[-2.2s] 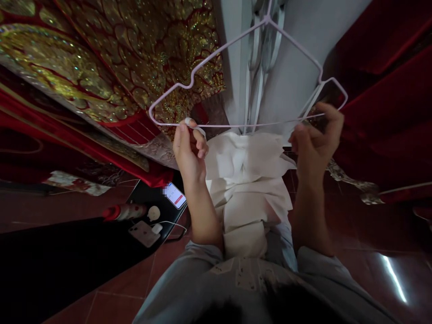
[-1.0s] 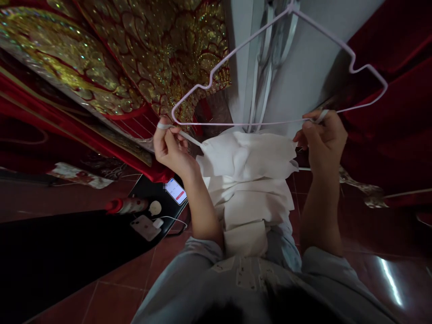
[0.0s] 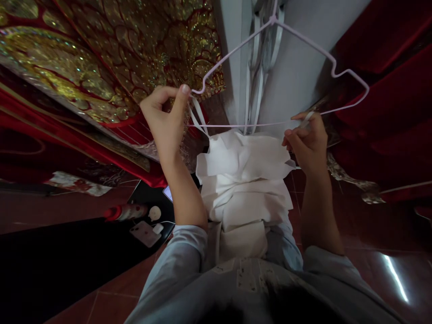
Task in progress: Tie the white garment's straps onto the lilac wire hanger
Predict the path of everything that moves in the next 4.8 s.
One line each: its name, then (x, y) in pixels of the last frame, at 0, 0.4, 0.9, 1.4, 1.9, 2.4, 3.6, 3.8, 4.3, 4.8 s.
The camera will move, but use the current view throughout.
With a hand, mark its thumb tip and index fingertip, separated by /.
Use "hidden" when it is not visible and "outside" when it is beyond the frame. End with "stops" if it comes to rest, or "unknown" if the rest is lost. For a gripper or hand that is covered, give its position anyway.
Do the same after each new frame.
lilac wire hanger: (270, 76) (271, 77) (268, 78) (269, 78) (265, 78) (264, 80) (260, 78) (263, 81) (267, 81) (264, 82)
left hand: (185, 91)/(178, 100) (190, 82)/(190, 107) (200, 109)/(181, 105) (181, 114)/(172, 115) (182, 92)/(174, 89) (197, 88)/(175, 91) (197, 113)/(202, 126) (199, 117)/(205, 131) (201, 124)/(207, 136) (203, 124)/(209, 135)
right hand: (280, 132)/(291, 123) (280, 132)/(292, 123) (278, 135)/(290, 124) (277, 134)/(288, 125) (273, 136)/(285, 125) (273, 136)/(283, 127) (324, 126)/(320, 115) (345, 116)/(346, 116) (319, 91)/(338, 76) (261, 151)/(272, 129)

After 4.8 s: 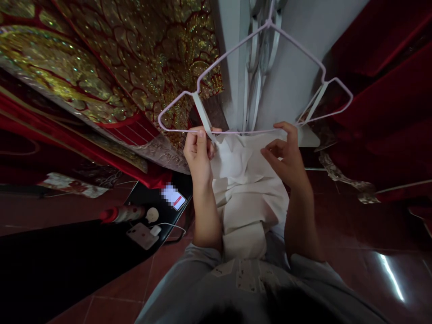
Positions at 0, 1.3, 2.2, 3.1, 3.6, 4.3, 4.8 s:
left hand: (201, 124)/(207, 135) (185, 117)/(199, 125) (192, 125)/(204, 133) unknown
right hand: (259, 152)/(270, 129) (270, 127)/(271, 131) (348, 123)/(352, 115) (294, 119)/(297, 129) (293, 122)/(297, 129) (353, 108)/(358, 97) (344, 107)/(358, 91)

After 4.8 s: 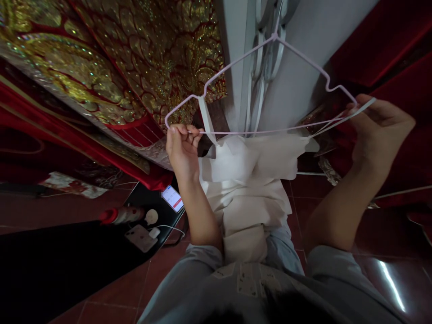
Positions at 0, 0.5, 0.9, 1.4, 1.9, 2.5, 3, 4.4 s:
left hand: (168, 113)/(182, 136) (174, 124)/(184, 137) (175, 124)/(187, 135) (208, 109)/(209, 122) (206, 108)/(207, 117) (149, 115)/(164, 110) (168, 119)/(189, 134) (180, 122)/(195, 135)
right hand: (342, 114)/(356, 100) (315, 109)/(326, 87) (260, 155)/(267, 135) (259, 153)/(268, 135) (257, 153)/(265, 135) (257, 152)/(265, 135) (289, 130)/(300, 117) (288, 129)/(291, 125)

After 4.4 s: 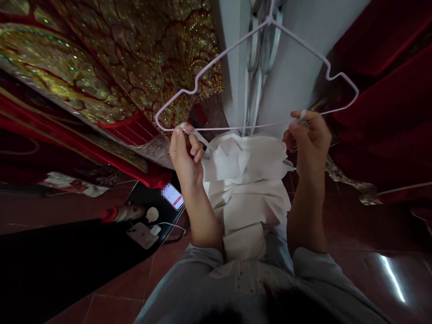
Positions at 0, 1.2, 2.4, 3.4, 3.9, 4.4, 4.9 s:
left hand: (173, 119)/(189, 132) (194, 83)/(189, 97) (162, 121)/(178, 135) (199, 114)/(203, 125) (150, 119)/(149, 114) (165, 114)/(190, 134) (167, 115)/(192, 133)
right hand: (287, 123)/(290, 119) (288, 123)/(291, 130) (322, 98)/(336, 80) (268, 142)/(272, 129) (264, 143)/(266, 130) (299, 127)/(312, 109) (377, 90)/(365, 77)

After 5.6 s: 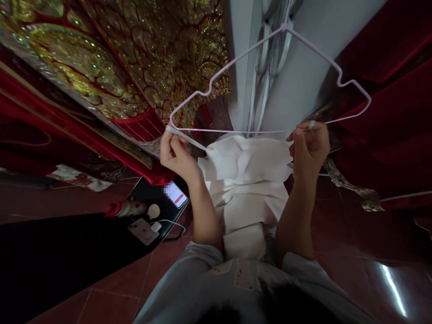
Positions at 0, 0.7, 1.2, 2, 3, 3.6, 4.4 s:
lilac wire hanger: (277, 85) (278, 87) (273, 85) (269, 86) (271, 87) (266, 84) (261, 82)
left hand: (170, 130)/(173, 124) (200, 99)/(199, 114) (177, 100)/(176, 101) (168, 111)/(190, 128) (169, 115)/(191, 128) (211, 127)/(216, 136) (164, 119)/(182, 122)
right hand: (295, 128)/(296, 131) (290, 131)/(298, 133) (282, 134)/(291, 135) (359, 106)/(368, 97) (350, 91)/(358, 79) (265, 148)/(268, 132) (266, 148)/(267, 131)

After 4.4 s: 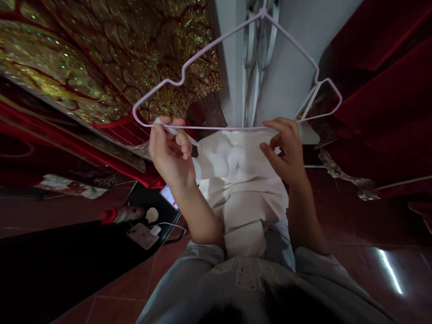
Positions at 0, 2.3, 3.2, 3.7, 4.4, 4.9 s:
lilac wire hanger: (250, 76) (261, 76) (264, 78) (263, 77) (259, 78) (252, 83)
left hand: (151, 121)/(170, 123) (174, 116)/(184, 124) (178, 120)/(186, 131) (199, 126)/(211, 137) (170, 129)/(177, 124) (179, 120)/(184, 135)

